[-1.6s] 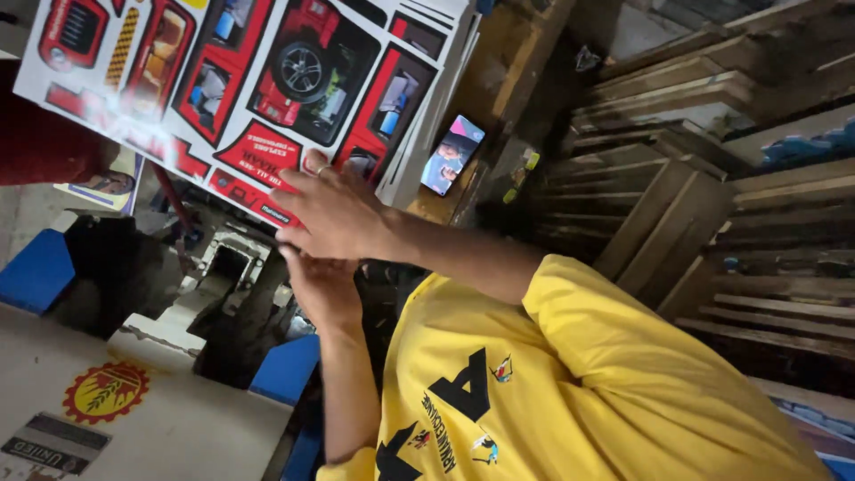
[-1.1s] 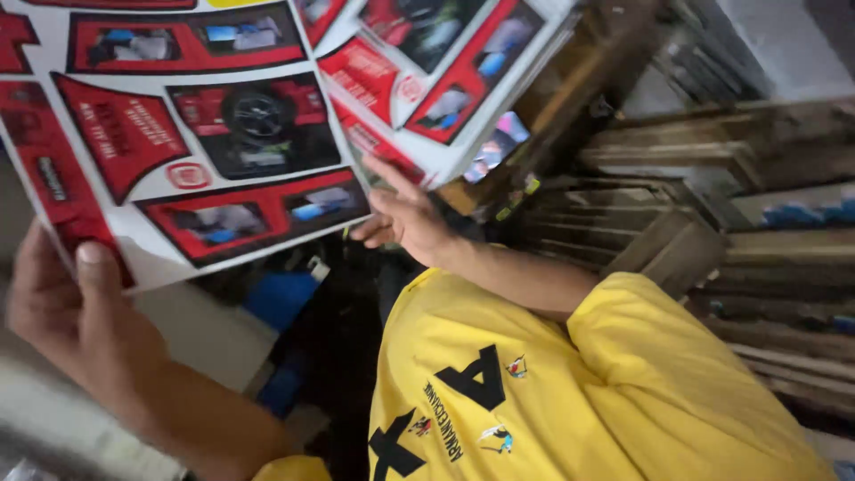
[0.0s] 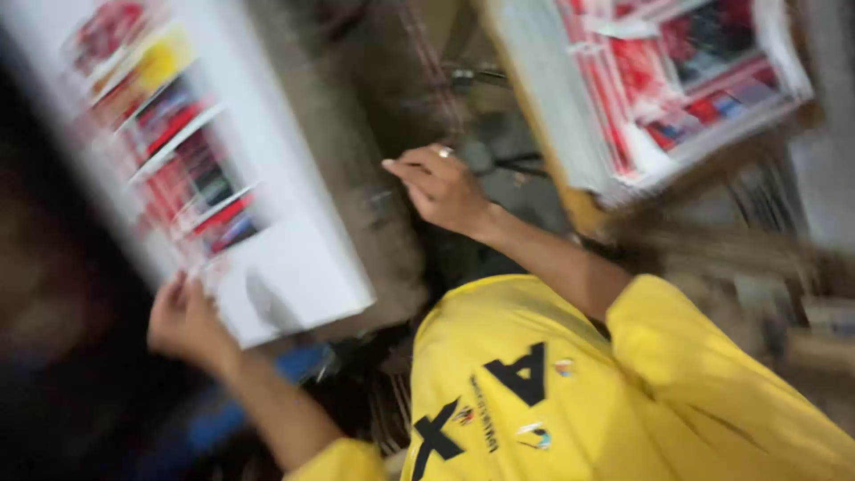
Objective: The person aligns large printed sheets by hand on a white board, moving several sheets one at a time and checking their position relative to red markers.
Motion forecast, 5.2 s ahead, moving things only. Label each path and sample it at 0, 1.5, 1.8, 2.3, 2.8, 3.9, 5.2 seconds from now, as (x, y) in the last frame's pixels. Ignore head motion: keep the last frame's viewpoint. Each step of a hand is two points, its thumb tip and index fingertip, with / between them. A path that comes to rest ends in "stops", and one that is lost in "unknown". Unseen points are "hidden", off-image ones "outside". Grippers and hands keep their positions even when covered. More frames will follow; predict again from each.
red car print sheet: (681, 47) (510, 40) (346, 79) (281, 118) hidden hidden hidden
red car print sheet: hidden (690, 4) (690, 4) (690, 4) (690, 4) (522, 20) hidden
left hand: (205, 279)/(201, 276) (478, 153)/(474, 136) (333, 197)/(349, 203) (283, 224)/(284, 242) (650, 407)/(662, 379) (550, 111)/(532, 73) (358, 276)/(367, 276)
right hand: (413, 182)/(391, 165) (616, 110)/(596, 87) (465, 140)/(452, 107) (387, 165)/(371, 151) (535, 129)/(537, 96) (636, 86)/(633, 65) (537, 137)/(547, 102)

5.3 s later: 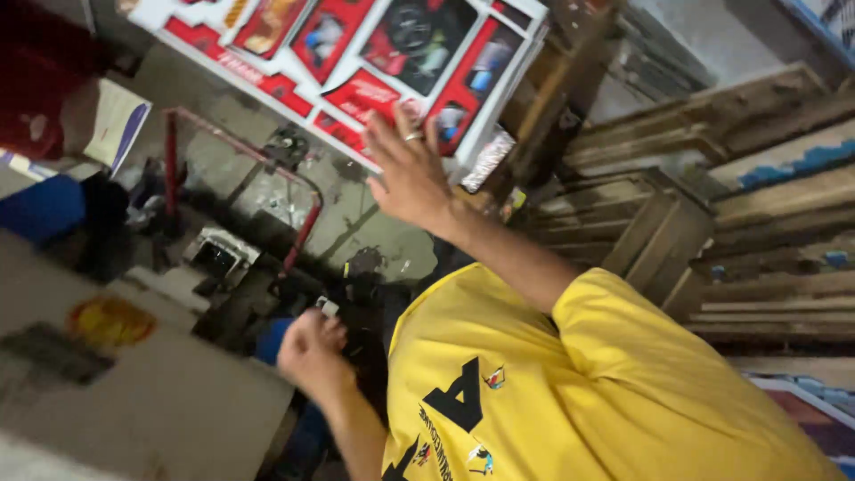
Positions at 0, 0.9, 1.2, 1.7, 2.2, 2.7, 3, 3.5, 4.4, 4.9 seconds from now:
red car print sheet: (367, 40) (315, 41) (228, 143) (183, 232) (16, 348) hidden hidden hidden hidden hidden
red car print sheet: hidden hidden (404, 52) (404, 52) (404, 52) (404, 52) (383, 28) (309, 92) (205, 266) (235, 294)
left hand: (302, 322)/(314, 318) (321, 118)/(287, 81) (243, 276)/(230, 262) (210, 319)/(220, 323) (170, 426)/(174, 423) (397, 250)/(400, 250) (385, 196)/(396, 199) (288, 203)/(238, 168) (202, 355)/(173, 337) (191, 318)/(166, 298)
right hand: (372, 181)/(363, 135) (448, 71)/(447, 27) (379, 141)/(357, 126) (270, 241)/(248, 202) (300, 230)/(275, 225) (395, 188)/(375, 151) (378, 181)/(369, 147) (421, 117)/(411, 102) (340, 184)/(331, 169) unknown

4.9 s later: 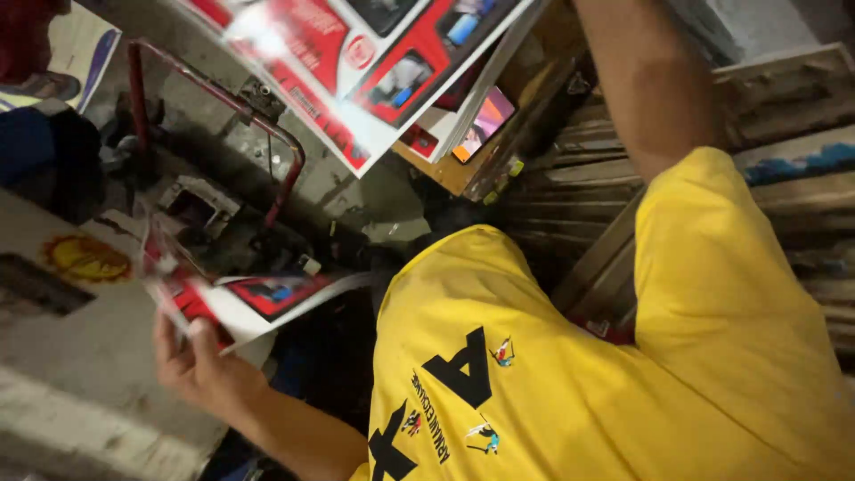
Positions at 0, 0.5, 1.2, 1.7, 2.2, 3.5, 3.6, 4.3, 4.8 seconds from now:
red car print sheet: (240, 287) (315, 261) (109, 201) (174, 177) outside hidden hidden hidden hidden
red car print sheet: hidden hidden (452, 17) (452, 17) (452, 17) (300, 12) (230, 32) (123, 241) hidden
left hand: (195, 313)/(164, 291) (226, 272)/(221, 248) (69, 361)/(27, 333) (203, 261)/(213, 264) (123, 382)/(141, 380) (262, 135)/(274, 135) (219, 169)/(233, 165) (200, 284)/(212, 285) (140, 370)/(135, 369)

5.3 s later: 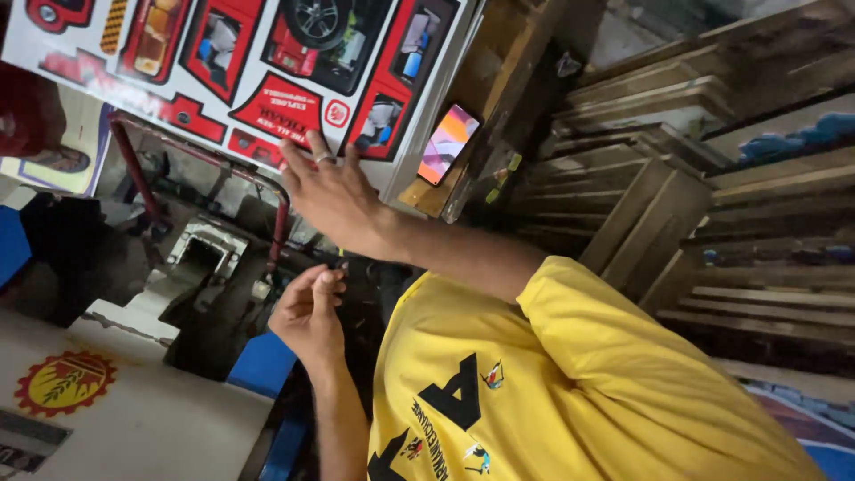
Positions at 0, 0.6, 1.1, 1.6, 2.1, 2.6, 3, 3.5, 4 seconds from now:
red car print sheet: (247, 47) (226, 73) (186, 214) (124, 351) hidden hidden hidden (21, 442) hidden
red car print sheet: hidden hidden (420, 77) (420, 77) (420, 77) (420, 77) (244, 128) (128, 282) (145, 301)
left hand: (324, 273)/(322, 267) (305, 238)/(304, 232) (228, 316)/(238, 300) (203, 376)/(214, 377) outside (335, 285)/(337, 279) (276, 226)/(257, 204) (192, 383)/(208, 377) (209, 353)/(224, 355)
right hand: (306, 193)/(288, 161) (303, 216)/(289, 189) (340, 143)/(318, 92) (202, 315)/(176, 307) (282, 249)/(254, 233) (316, 223)/(301, 199) (356, 121)/(359, 79) (256, 258)/(226, 236) (216, 295)/(189, 285)

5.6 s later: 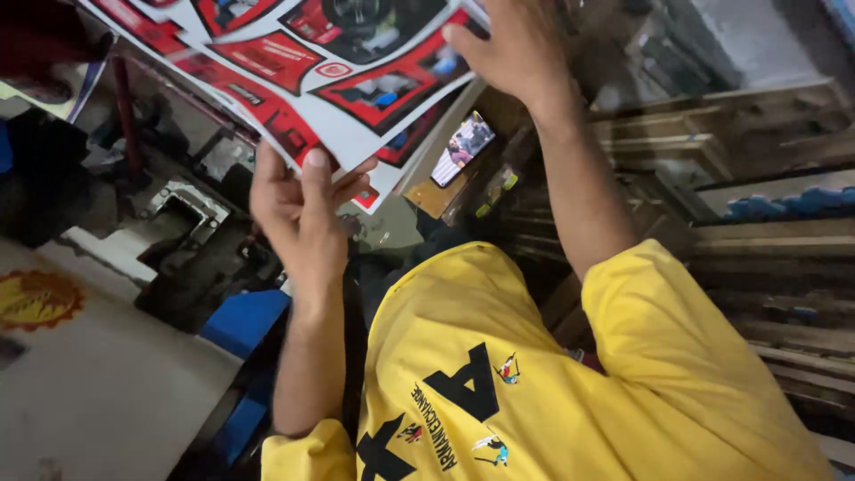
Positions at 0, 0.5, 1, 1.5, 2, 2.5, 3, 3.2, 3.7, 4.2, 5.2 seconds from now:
red car print sheet: (294, 40) (135, 217) (125, 237) hidden hidden hidden outside hidden hidden hidden hidden
red car print sheet: hidden (339, 51) (339, 51) (339, 51) (302, 35) (289, 72) (283, 93) (318, 86) (311, 73) (302, 71) (154, 186)
left hand: (311, 152)/(305, 121) (203, 313)/(222, 307) (205, 306)/(216, 317) (241, 324)/(256, 321) (315, 209)/(327, 199) (296, 153)/(243, 107) (314, 171)/(293, 139) (319, 196)/(323, 174) (373, 201)/(381, 212) (261, 199)/(302, 189) (197, 274)/(204, 264)

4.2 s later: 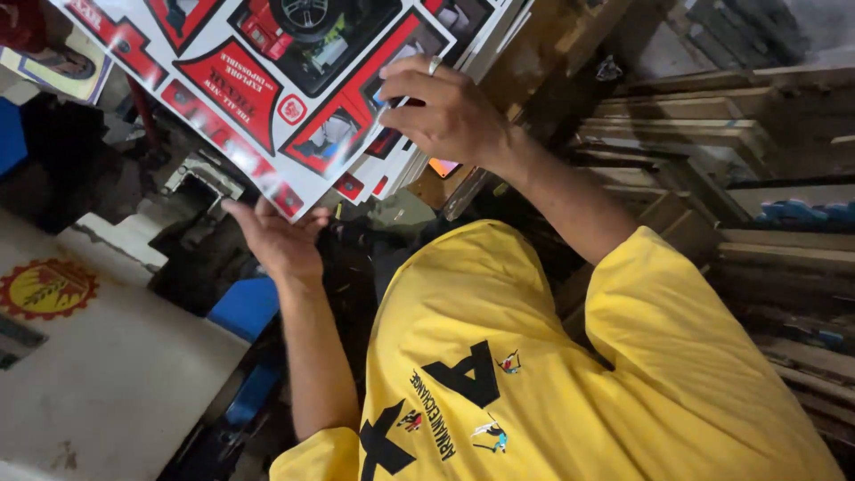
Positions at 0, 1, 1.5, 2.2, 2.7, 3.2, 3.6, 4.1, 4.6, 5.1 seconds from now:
red car print sheet: (261, 53) (113, 188) (128, 200) hidden hidden hidden (24, 297) hidden hidden hidden
red car print sheet: hidden (327, 15) (327, 15) (327, 15) outside (169, 23) (94, 191) (94, 180) hidden hidden
left hand: (244, 192)/(287, 178) (178, 273)/(186, 262) (202, 257)/(216, 256) (225, 323)/(240, 326) (336, 143)/(350, 135) (147, 188)/(137, 169) (169, 283)/(187, 278) (172, 243)/(187, 251) (21, 466)/(97, 388) (334, 165)/(342, 165)
right hand: (393, 121)/(386, 119) (338, 153)/(322, 113) (232, 185)/(209, 160) (311, 134)/(291, 106) (319, 128)/(312, 98) (371, 133)/(350, 97) (262, 173)/(247, 125) (187, 169)/(154, 151) (249, 127)/(221, 103) (331, 106)/(321, 82)

